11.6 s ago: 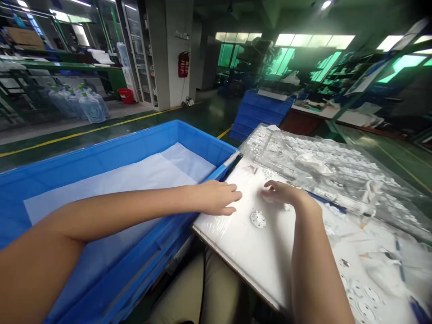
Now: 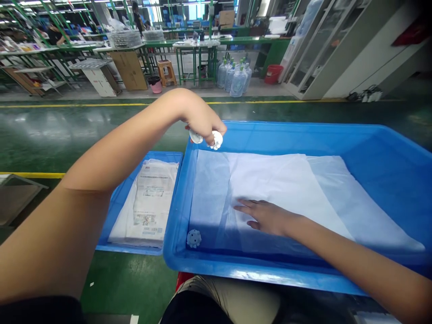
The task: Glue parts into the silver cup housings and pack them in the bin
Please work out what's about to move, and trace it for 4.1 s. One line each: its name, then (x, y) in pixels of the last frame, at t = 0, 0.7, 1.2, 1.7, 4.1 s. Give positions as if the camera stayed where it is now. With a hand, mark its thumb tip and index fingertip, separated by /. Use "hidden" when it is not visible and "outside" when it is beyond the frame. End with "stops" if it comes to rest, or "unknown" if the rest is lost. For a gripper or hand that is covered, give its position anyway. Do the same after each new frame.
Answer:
round white perforated disc part: (216, 140) (235, 175) (207, 209) (197, 217) (224, 247)
round white and silver disc part: (196, 136) (215, 172) (218, 171) (213, 174) (230, 225)
left hand: (211, 148)/(209, 144) (228, 185)/(226, 185) (233, 178)/(231, 175) (224, 180)/(215, 181) (227, 214)/(242, 216)
right hand: (252, 224)/(236, 209) (228, 181)/(231, 169) (210, 212)/(206, 209) (201, 220)/(196, 215) (297, 282)/(280, 262)

